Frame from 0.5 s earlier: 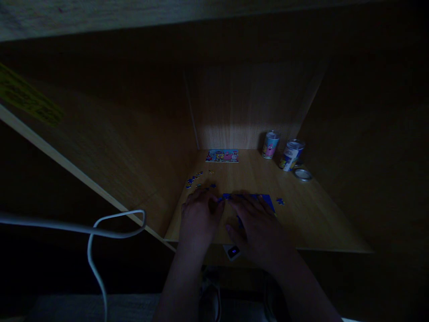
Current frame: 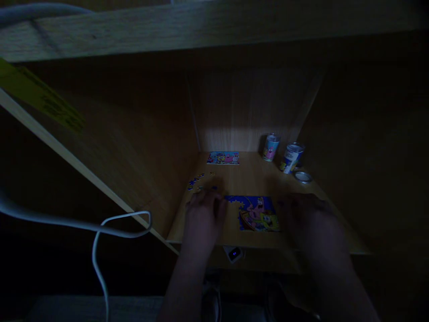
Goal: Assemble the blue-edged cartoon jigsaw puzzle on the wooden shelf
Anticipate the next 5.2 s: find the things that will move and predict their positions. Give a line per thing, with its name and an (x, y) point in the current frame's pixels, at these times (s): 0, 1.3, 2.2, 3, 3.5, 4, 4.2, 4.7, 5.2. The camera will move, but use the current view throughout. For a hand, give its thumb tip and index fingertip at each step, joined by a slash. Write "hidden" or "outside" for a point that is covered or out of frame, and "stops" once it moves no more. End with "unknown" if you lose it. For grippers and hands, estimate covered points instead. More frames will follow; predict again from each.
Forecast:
blue jigsaw piece: hidden (265, 213) hidden (237, 205) (236, 204) (221, 202) (222, 203) (232, 209) (235, 207)
left hand: (221, 202)/(221, 201) (237, 213)/(239, 207) (251, 225)/(266, 210) (239, 211)/(234, 208) (236, 208)/(233, 204) (219, 207)/(221, 202) (219, 207)/(222, 203) (230, 213)/(233, 208) (234, 212)/(237, 210)
right hand: (285, 203)/(285, 202) (264, 212)/(264, 215) (257, 219)/(257, 223) (255, 216)/(250, 218) (273, 202)/(275, 214) (267, 205)/(270, 216) (266, 206)/(268, 215) (265, 206)/(268, 216) (291, 194)/(283, 208)

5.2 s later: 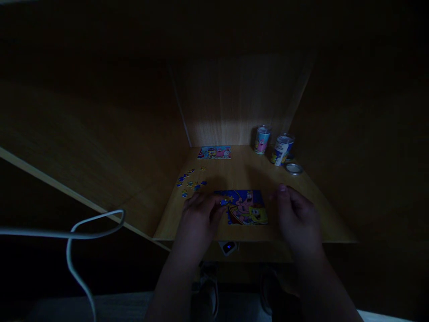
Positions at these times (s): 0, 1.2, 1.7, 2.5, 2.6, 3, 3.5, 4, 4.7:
blue jigsaw piece: (223, 202) hidden hidden (197, 197) stops
left hand: (222, 207)/(224, 205) (218, 204)/(223, 207) (222, 204)/(229, 205) (200, 208)/(204, 206) (196, 207)/(200, 206) (195, 202)/(197, 205) (195, 201)/(195, 196) (198, 190)/(192, 186) (191, 194)/(193, 196)
right hand: (277, 187)/(271, 201) (277, 186)/(272, 204) (251, 199)/(253, 206) stops

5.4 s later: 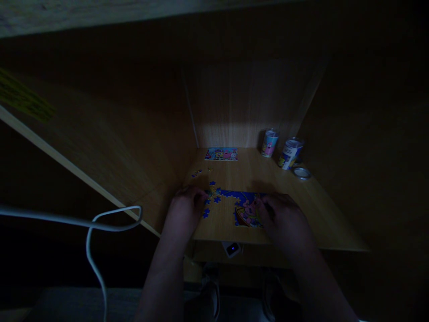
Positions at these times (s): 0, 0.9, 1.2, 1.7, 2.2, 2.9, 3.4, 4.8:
left hand: (202, 197)/(206, 199) (202, 192)/(202, 195) (200, 190)/(202, 187) (190, 195)/(198, 186) (196, 198)/(204, 190) (202, 194)/(204, 194) (181, 191)/(189, 184) (201, 207)/(207, 193)

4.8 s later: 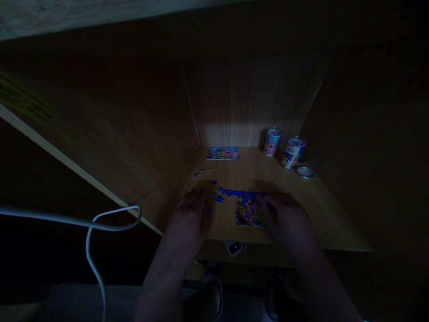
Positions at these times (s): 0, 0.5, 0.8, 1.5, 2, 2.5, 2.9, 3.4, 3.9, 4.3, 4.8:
left hand: (203, 207)/(209, 193) (211, 204)/(218, 193) (214, 202)/(219, 198) (228, 212)/(232, 211) (230, 210)/(233, 210) (231, 209)/(235, 213) (236, 212)/(240, 215) (243, 216)/(248, 214) (241, 214)/(245, 213) stops

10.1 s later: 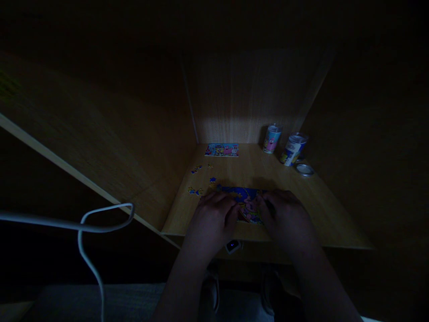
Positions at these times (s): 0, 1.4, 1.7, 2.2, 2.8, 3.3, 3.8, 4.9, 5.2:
left hand: (236, 207)/(238, 212) (241, 214)/(246, 208) (240, 211)/(246, 206) (228, 202)/(233, 199) (240, 213)/(244, 206) (239, 210)/(246, 205) (231, 202)/(237, 198) (233, 205)/(240, 202) (234, 206)/(239, 200)

